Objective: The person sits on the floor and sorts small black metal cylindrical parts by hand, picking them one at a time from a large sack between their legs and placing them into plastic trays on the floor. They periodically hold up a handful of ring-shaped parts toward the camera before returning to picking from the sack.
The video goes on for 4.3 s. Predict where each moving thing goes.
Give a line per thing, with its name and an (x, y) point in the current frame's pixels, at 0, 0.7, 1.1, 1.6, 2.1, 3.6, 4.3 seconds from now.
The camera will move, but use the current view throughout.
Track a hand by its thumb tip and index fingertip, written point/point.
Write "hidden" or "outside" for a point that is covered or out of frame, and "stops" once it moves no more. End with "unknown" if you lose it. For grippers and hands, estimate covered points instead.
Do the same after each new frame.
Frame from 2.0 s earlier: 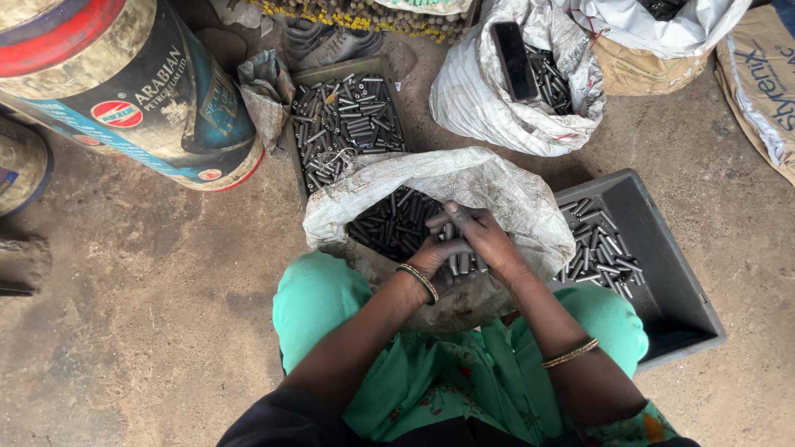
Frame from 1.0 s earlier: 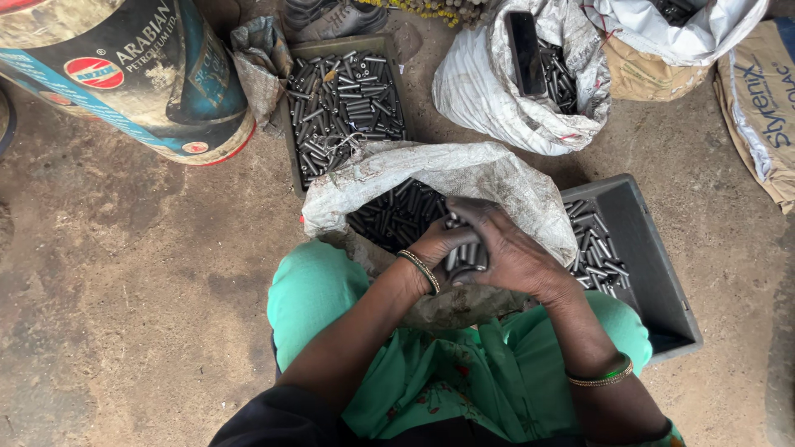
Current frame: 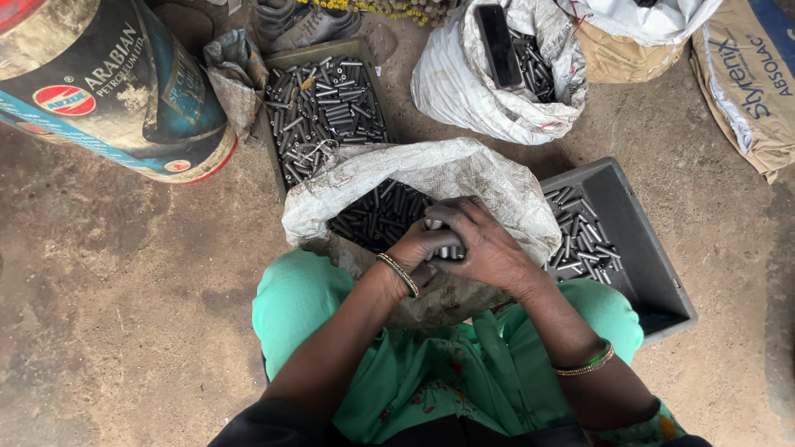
bunch of small hollow metal cylinders: (446, 243) (440, 211) (437, 218) (444, 223) (448, 234) (468, 228) (466, 238)
left hand: (461, 236)/(460, 224) (451, 202)/(441, 197) (449, 203)/(441, 199) (469, 213)/(445, 212) (449, 190)/(440, 200) (403, 189)/(441, 189) (373, 199)/(424, 181)
right hand: (439, 270)/(427, 206) (463, 203)/(448, 197) (459, 213)/(459, 198) (479, 199)/(432, 207) (460, 205)/(438, 206) (449, 225)/(476, 206) (425, 242)/(483, 218)

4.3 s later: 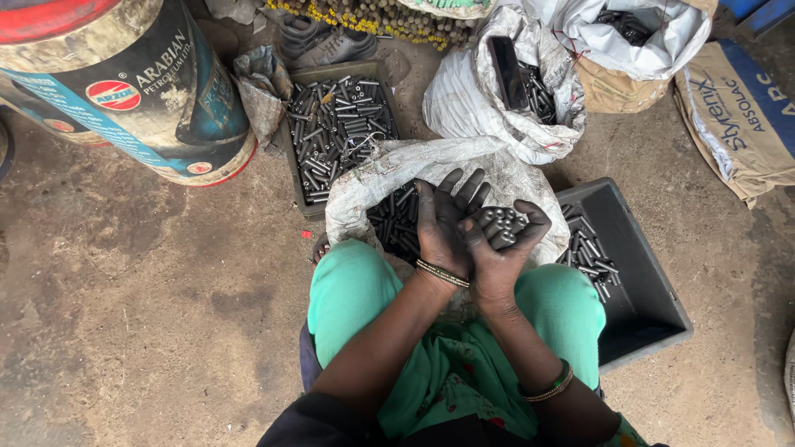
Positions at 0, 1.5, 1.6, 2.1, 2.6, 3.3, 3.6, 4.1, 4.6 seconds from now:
bunch of small hollow metal cylinders: (502, 226) outside outside outside outside (726, 438) (700, 407) hidden hidden
left hand: (416, 188)/(460, 175) (377, 194)/(387, 202) (369, 196)/(378, 202) (363, 198)/(368, 202) (369, 200)/(369, 200) (366, 204)/(368, 204) (367, 208)/(365, 207) (387, 208)/(383, 204) (429, 219)/(409, 211)
right hand: (464, 228)/(517, 208) outside outside outside outside (772, 415)/(772, 419) (737, 389)/(737, 397) (679, 284)/(652, 282) (608, 152)/(606, 148)

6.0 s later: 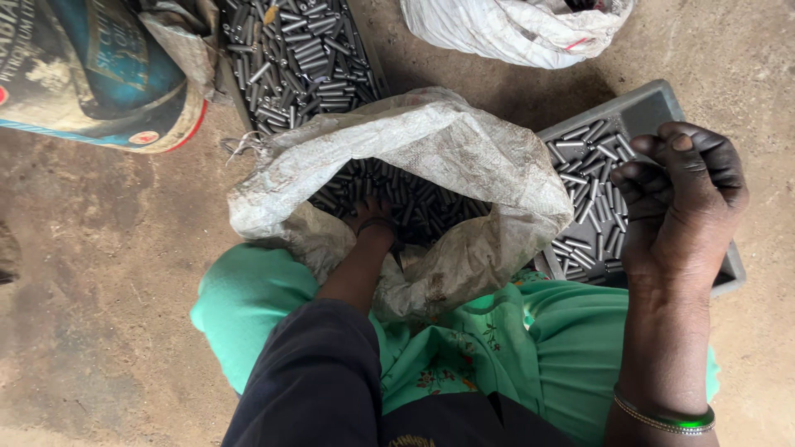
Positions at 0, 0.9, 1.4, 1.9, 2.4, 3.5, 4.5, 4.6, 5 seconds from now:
bunch of small hollow metal cylinders: hidden hidden hidden hidden hidden hidden (404, 202) (401, 209) (420, 217)
left hand: (393, 230)/(383, 198) (412, 221)/(396, 190) (420, 242)/(399, 182) (411, 247)/(426, 193) (409, 235)/(433, 184) (438, 195)/(426, 171) (413, 224)/(397, 185) (410, 235)/(399, 196) (445, 238)/(398, 190)
right hand: (677, 137)/(673, 134) (594, 126)/(588, 124) (629, 133)/(626, 128) (612, 144)/(610, 136) (606, 141)/(601, 134) (590, 147)/(585, 138) (475, 198)/(472, 187) (435, 225)/(450, 194) (416, 215)/(407, 204)

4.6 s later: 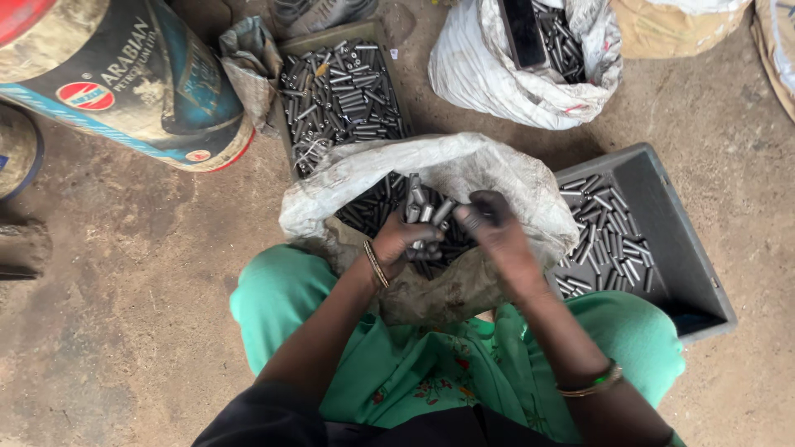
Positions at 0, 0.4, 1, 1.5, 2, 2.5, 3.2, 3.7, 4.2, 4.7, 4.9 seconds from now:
bunch of small hollow metal cylinders: (426, 216) (442, 222) (450, 212) (436, 210) (447, 213) (444, 208) (465, 195) (442, 210) (460, 193) (448, 200) (438, 197)
left hand: (433, 236)/(424, 207) (461, 249)/(422, 203) (459, 252)/(429, 191) (429, 213)/(414, 190) (455, 233)/(436, 187) (400, 185)/(404, 177) (444, 223)/(432, 205) (430, 207)/(421, 195) (458, 233)/(433, 219) (429, 209)/(418, 202) (448, 217)/(432, 206)
right hand: (462, 215)/(472, 199) (444, 210)/(435, 206) (450, 195)/(447, 194) (460, 188)/(445, 187) (458, 187)/(431, 191) (449, 188)/(444, 178) (474, 178)/(460, 168) (473, 177)/(440, 181) (468, 180)/(454, 174) (468, 180)/(445, 171) (451, 187)/(433, 183)

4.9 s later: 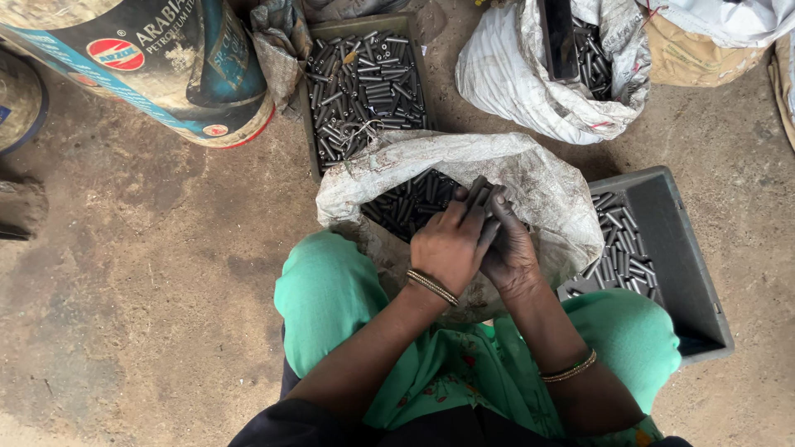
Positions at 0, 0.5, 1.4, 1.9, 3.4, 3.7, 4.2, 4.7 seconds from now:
bunch of small hollow metal cylinders: (484, 204) (505, 207) (488, 256) (699, 343) outside outside outside outside
left hand: (494, 225)/(478, 212) (481, 221)/(479, 206) (406, 197)/(475, 177) (397, 200)/(438, 186) (370, 204)/(375, 199) stops
right hand: (500, 195)/(477, 188) (498, 199)/(498, 179) (448, 245)/(527, 218) (684, 315)/(783, 331) outside outside outside outside

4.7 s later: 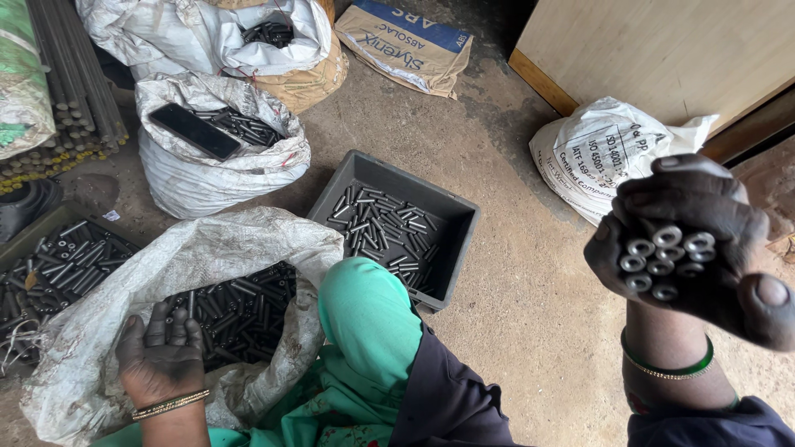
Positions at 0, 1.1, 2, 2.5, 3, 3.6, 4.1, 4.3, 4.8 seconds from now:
bunch of small hollow metal cylinders: (663, 260) (542, 224) (533, 233) (526, 244) (517, 241) (500, 233) hidden hidden hidden
left hand: (132, 320)/(142, 316) (140, 322)/(133, 323) (150, 317)/(139, 318) (152, 318)/(142, 317) (149, 322)/(141, 322) (152, 325)/(143, 324) (177, 306)/(167, 309) (193, 293)/(180, 297) (269, 267)/(246, 252)
right hand: (618, 239)/(682, 212) (560, 189)/(553, 189) (547, 193)/(507, 185) (535, 198)/(498, 194) (525, 201)/(530, 216) (514, 196)/(523, 210) (468, 154)/(461, 169) (411, 120)/(409, 128) (308, 110)/(305, 107)

